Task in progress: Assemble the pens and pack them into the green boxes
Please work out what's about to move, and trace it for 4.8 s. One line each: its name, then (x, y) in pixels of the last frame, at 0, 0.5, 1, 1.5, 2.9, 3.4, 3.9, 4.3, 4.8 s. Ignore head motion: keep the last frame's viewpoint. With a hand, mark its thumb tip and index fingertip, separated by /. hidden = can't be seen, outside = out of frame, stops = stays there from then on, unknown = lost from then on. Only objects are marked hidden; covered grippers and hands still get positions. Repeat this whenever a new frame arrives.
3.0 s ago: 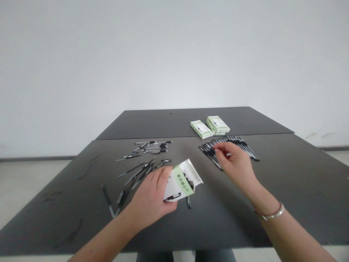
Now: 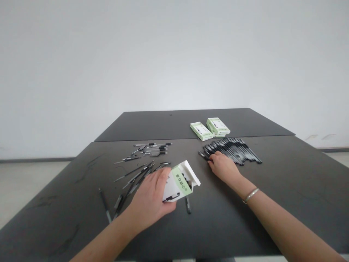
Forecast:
green and white pen box: (176, 184) (180, 187) (185, 185) (187, 184) hidden (189, 129) stops
green and white pen box: (201, 131) (201, 131) (201, 131) (201, 131) (199, 127) (204, 125) (209, 161) (208, 191) (193, 196)
left hand: (168, 195)/(172, 171) (172, 198)/(177, 171) (179, 195)/(184, 170) (184, 194)/(188, 168) unknown
right hand: (210, 161)/(212, 163) (209, 163)/(208, 163) (200, 180)/(192, 162) (197, 182)/(193, 157) (199, 134)/(202, 129) (204, 131)/(209, 124) (206, 181)/(217, 152) (199, 204)/(197, 191) (213, 205)/(207, 184)

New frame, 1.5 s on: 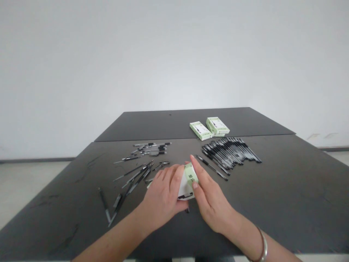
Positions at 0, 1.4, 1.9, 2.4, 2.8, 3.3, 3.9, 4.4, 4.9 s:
green and white pen box: (185, 183) hidden (188, 128) stops
green and white pen box: (201, 131) (198, 126) (203, 124) (206, 159) (204, 190) (188, 196) (184, 199) (178, 204) (178, 203)
right hand: (194, 181)/(191, 156) (198, 133)/(202, 128) (203, 130)/(208, 124) (204, 180)/(214, 151) (196, 203)/(194, 190) (208, 204)/(203, 183) (205, 201)/(197, 209) (200, 211)/(195, 217) (198, 203)/(194, 201)

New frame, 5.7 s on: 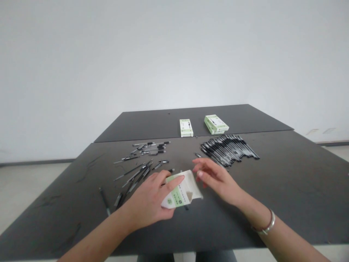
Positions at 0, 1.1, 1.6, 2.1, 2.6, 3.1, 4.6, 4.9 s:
green and white pen box: (177, 191) (179, 185) (178, 184) (178, 182) (179, 187) (179, 186) (181, 183) (180, 182)
black gel pen: (199, 156) (206, 170) (207, 168) (194, 175) (196, 180) (193, 185) hidden hidden
black gel pen: hidden hidden hidden (215, 158) (215, 158) (215, 158) (190, 175) hidden
left hand: (167, 202)/(181, 178) (174, 198)/(185, 168) (172, 196)/(182, 168) (172, 193)/(182, 166) (175, 200)/(187, 170) (173, 197)/(186, 170) (174, 194)/(184, 169) (172, 193)/(182, 168)
right hand: (199, 169)/(194, 162) (213, 164)/(222, 148) (212, 167)/(219, 152) (205, 175)/(198, 169) (207, 180)/(192, 174) (197, 189)/(188, 184) (195, 181)/(187, 174) (213, 153)/(209, 153)

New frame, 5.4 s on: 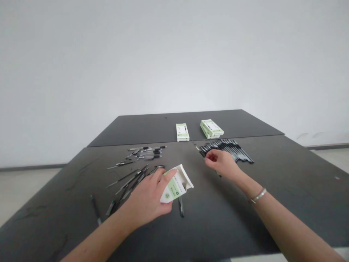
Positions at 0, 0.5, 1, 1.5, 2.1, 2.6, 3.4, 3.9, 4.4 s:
black gel pen: (206, 156) (198, 164) hidden hidden hidden hidden hidden hidden hidden
black gel pen: hidden hidden hidden (203, 157) (196, 170) (188, 185) hidden hidden hidden
black gel pen: hidden hidden hidden hidden hidden (211, 160) (208, 155) (195, 172) (185, 179)
right hand: (206, 159)/(208, 161) (196, 171)/(211, 145) (204, 159)/(197, 155) (207, 157)/(208, 159) (190, 174)/(191, 174) (188, 181)/(191, 185) (207, 153)/(209, 157) (191, 175)/(191, 173) (193, 174)/(185, 166)

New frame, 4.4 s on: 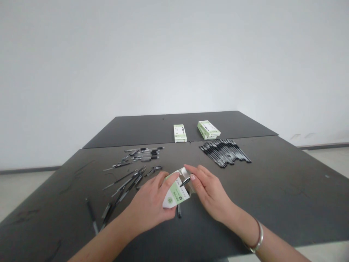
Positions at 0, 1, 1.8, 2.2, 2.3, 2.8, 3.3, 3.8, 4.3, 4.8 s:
black gel pen: hidden (210, 156) (208, 154) (214, 154) (211, 160) (191, 173) (186, 178) hidden hidden hidden
black gel pen: hidden hidden hidden hidden hidden hidden (213, 156) (213, 156) (211, 155) (198, 170)
right hand: (193, 176)/(185, 168) (193, 181)/(189, 184) (208, 154)/(208, 155) (210, 152)/(210, 153) (207, 160)/(209, 158) (189, 175)/(189, 172) (191, 177)/(180, 175) (212, 152)/(211, 152) (210, 154)/(209, 156) (186, 178)/(188, 175)

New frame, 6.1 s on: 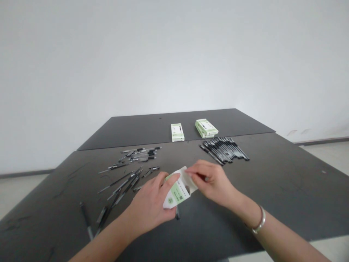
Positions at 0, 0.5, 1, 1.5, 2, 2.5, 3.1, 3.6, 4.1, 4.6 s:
green and white pen box: (176, 190) (176, 188) (177, 191) (179, 193) (179, 195) (179, 195) (180, 191) (183, 184) (191, 181) (191, 184)
black gel pen: (210, 155) (206, 156) (203, 168) (194, 177) (186, 182) (188, 181) hidden hidden hidden hidden
black gel pen: hidden hidden hidden hidden hidden (214, 154) (213, 156) (212, 156) (217, 161) (217, 161)
left hand: (170, 202)/(178, 176) (169, 200)/(177, 174) (171, 203)/(179, 177) (171, 206)/(181, 178) (171, 207)/(181, 179) (171, 210)/(182, 181) (172, 204)/(184, 176) (176, 195)/(186, 170) (183, 192)/(192, 163) (184, 193)/(195, 166)
right hand: (195, 167)/(189, 168) (205, 153)/(207, 156) (205, 167)/(206, 164) (189, 180)/(188, 177) (193, 177)/(191, 178) (193, 177)/(191, 178) (209, 156)/(206, 156) (215, 158)/(214, 160) (209, 167)/(198, 160) (203, 177)/(195, 162)

